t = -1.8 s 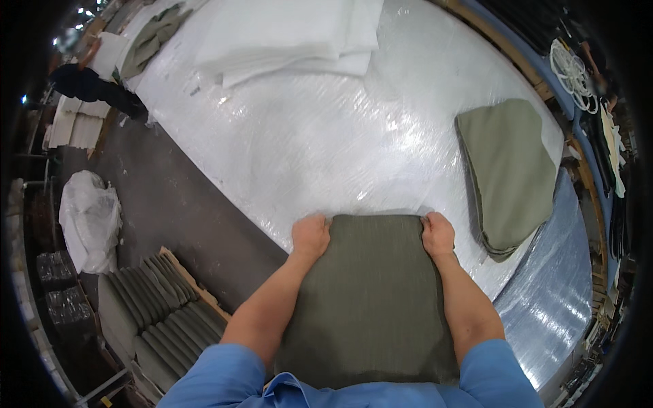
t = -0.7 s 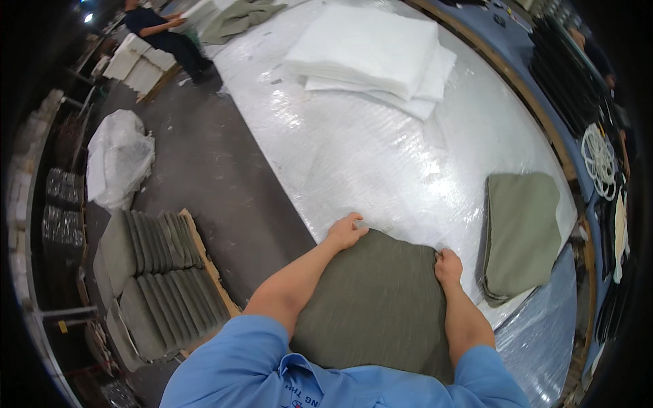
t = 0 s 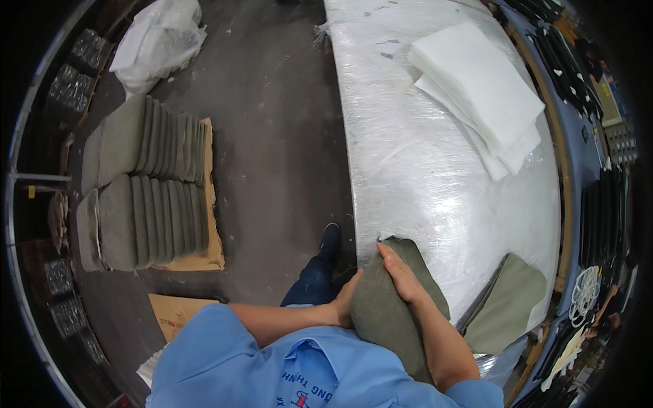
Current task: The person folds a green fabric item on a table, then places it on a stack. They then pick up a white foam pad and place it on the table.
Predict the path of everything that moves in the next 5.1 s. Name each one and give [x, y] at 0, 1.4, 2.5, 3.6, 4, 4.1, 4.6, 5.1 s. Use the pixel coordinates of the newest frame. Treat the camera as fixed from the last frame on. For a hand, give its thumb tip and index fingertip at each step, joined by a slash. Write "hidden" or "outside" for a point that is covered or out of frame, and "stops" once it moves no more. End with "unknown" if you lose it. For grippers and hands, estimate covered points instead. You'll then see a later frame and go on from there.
olive green fabric-covered cushion: [393, 311] [402, 301] [393, 305] [438, 357] [449, 377] [447, 380] [439, 371] [419, 345]
left hand: [363, 268]/[384, 276] [375, 290]/[397, 275] [390, 245]/[398, 247] [420, 339]/[438, 322] [423, 374]/[454, 376] [423, 373]/[456, 374] [414, 370]/[446, 352] [419, 360]/[422, 333]
right hand: [387, 256]/[380, 245] [408, 258]/[395, 260] [407, 241]/[399, 239] [450, 383]/[459, 361] [441, 396]/[450, 379] [434, 398]/[447, 386] [439, 390]/[447, 376] [424, 353]/[423, 341]

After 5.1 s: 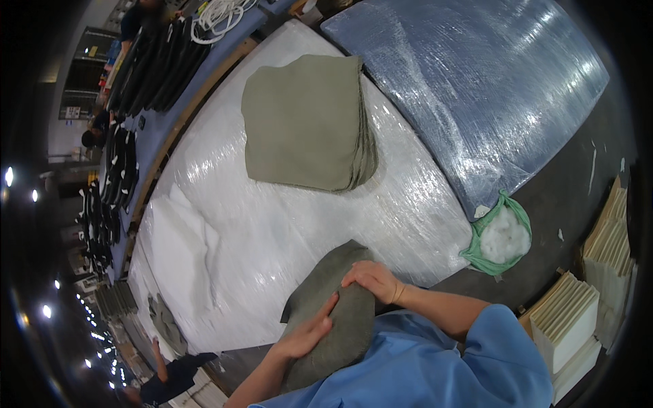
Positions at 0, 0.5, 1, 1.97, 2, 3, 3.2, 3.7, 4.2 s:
olive green fabric-covered cushion: [332, 316] [343, 334] [360, 331] [371, 326] [371, 326] [374, 321] [370, 314] [356, 322] [357, 319]
left hand: [336, 324]/[334, 296] [345, 292]/[340, 281] [356, 281]/[345, 272] [337, 263]/[323, 259] [336, 264]/[325, 261] [329, 253]/[330, 257] [330, 253]/[331, 257] [315, 274]/[314, 283] [309, 272]/[306, 278]
right hand: [359, 278]/[348, 283] [348, 248]/[346, 240] [349, 239]/[349, 242] [342, 232]/[346, 235] [342, 234]/[346, 237] [335, 231]/[342, 234] [332, 231]/[339, 233] [335, 231]/[341, 233] [329, 233]/[336, 234]

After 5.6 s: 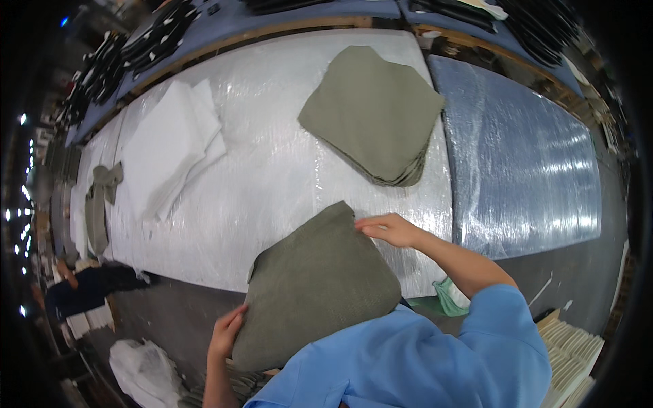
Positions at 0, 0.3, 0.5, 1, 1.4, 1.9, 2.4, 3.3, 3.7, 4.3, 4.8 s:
olive green fabric-covered cushion: [316, 286] [303, 284] [281, 269] [252, 284] [253, 280] [255, 279] [290, 251] [301, 271] [323, 267] [339, 267] [336, 235]
left hand: [242, 315]/[245, 305] [198, 331]/[213, 320] [196, 294]/[193, 281] [326, 258]/[317, 220] [331, 253]/[319, 220] [333, 262]/[315, 228] [277, 291]/[238, 241] [317, 274]/[289, 245] [337, 284]/[310, 253] [350, 294]/[303, 255] [364, 319]/[313, 256]
right hand: [361, 233]/[354, 229] [385, 255]/[356, 252] [371, 226]/[339, 210] [346, 235]/[337, 207] [343, 216]/[333, 214] [355, 206]/[336, 216] [330, 185]/[334, 192] [311, 265]/[305, 243] [326, 261]/[327, 244] [378, 273]/[342, 238] [343, 281]/[337, 269]

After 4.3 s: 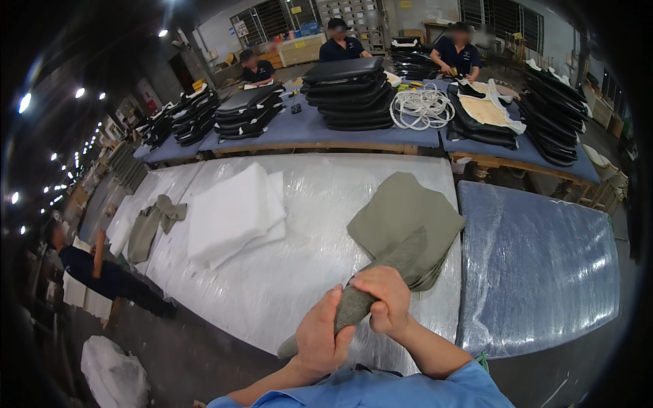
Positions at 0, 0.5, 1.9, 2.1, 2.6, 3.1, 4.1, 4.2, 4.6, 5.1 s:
olive green fabric-covered cushion: [354, 301] [357, 291] [342, 265] [344, 265] [343, 271] [341, 277] [323, 311] [325, 310] [319, 333] [317, 335]
left hand: [356, 324]/[337, 291] [361, 352]/[340, 305] [364, 312]/[353, 283] [363, 320]/[349, 289] [346, 327]/[333, 294] [339, 331]/[325, 297] [302, 380]/[296, 339] [303, 380]/[298, 339] [335, 318]/[325, 284] [336, 308]/[337, 269]
right hand: [372, 301]/[359, 287] [354, 312]/[352, 310] [367, 242]/[383, 219] [370, 234]/[385, 217] [363, 231]/[373, 217] [359, 230]/[372, 215] [349, 233]/[356, 250] [351, 231]/[359, 248] [355, 263]/[354, 265] [351, 276]/[350, 266]

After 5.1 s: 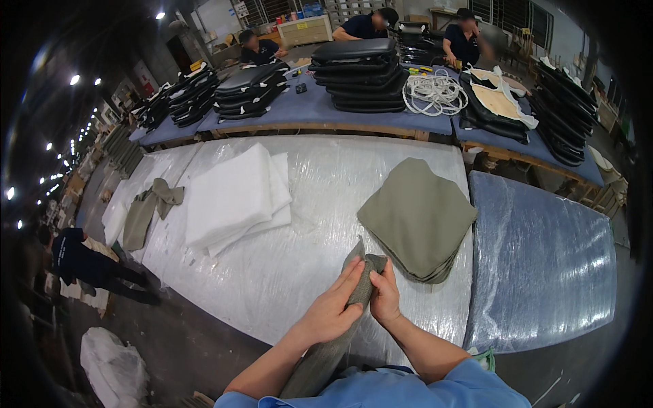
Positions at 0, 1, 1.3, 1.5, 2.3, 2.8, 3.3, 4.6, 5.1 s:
olive green fabric-covered cushion: [337, 337] [333, 328] [341, 310] [348, 307] [382, 309] [374, 331] [308, 285] [302, 272] [308, 281]
left hand: [358, 307]/[359, 263] [371, 281]/[367, 261] [366, 252]/[373, 255] [374, 256]/[377, 255] [313, 337]/[324, 341] [276, 328]/[292, 321] [249, 229]/[240, 222] [251, 214]/[264, 213] [248, 221]/[265, 218]
right hand: [373, 271]/[371, 260] [376, 245]/[375, 262] [381, 241]/[378, 257] [388, 241]/[384, 254] [453, 245]/[439, 255] [449, 313]/[439, 308] [350, 315]/[344, 299] [336, 320]/[341, 296] [348, 334]/[357, 312]

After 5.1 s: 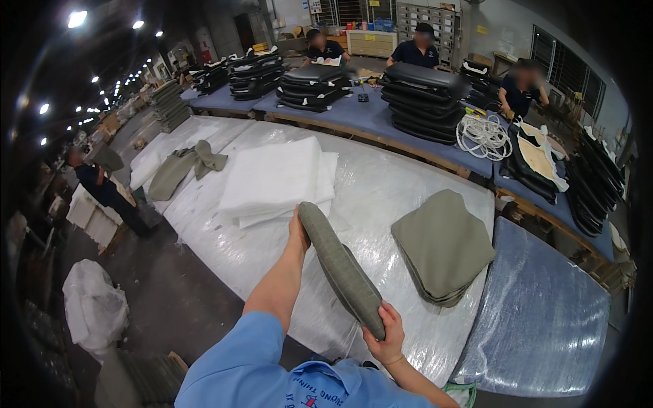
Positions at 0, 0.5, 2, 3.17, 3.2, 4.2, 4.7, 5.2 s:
olive green fabric-covered cushion: [342, 270] [355, 286] [392, 333] [328, 348] [333, 351] outside outside outside
left hand: [298, 202]/[313, 203] [303, 205]/[324, 205] [353, 265]/[357, 264] [270, 341]/[276, 321] [271, 340]/[276, 322] outside unknown
right hand: [365, 328]/[381, 308] [380, 356]/[401, 331] [415, 401]/[453, 371] [401, 343]/[400, 340] [395, 344]/[394, 342] [264, 407]/[274, 402] [130, 405]/[128, 394] outside

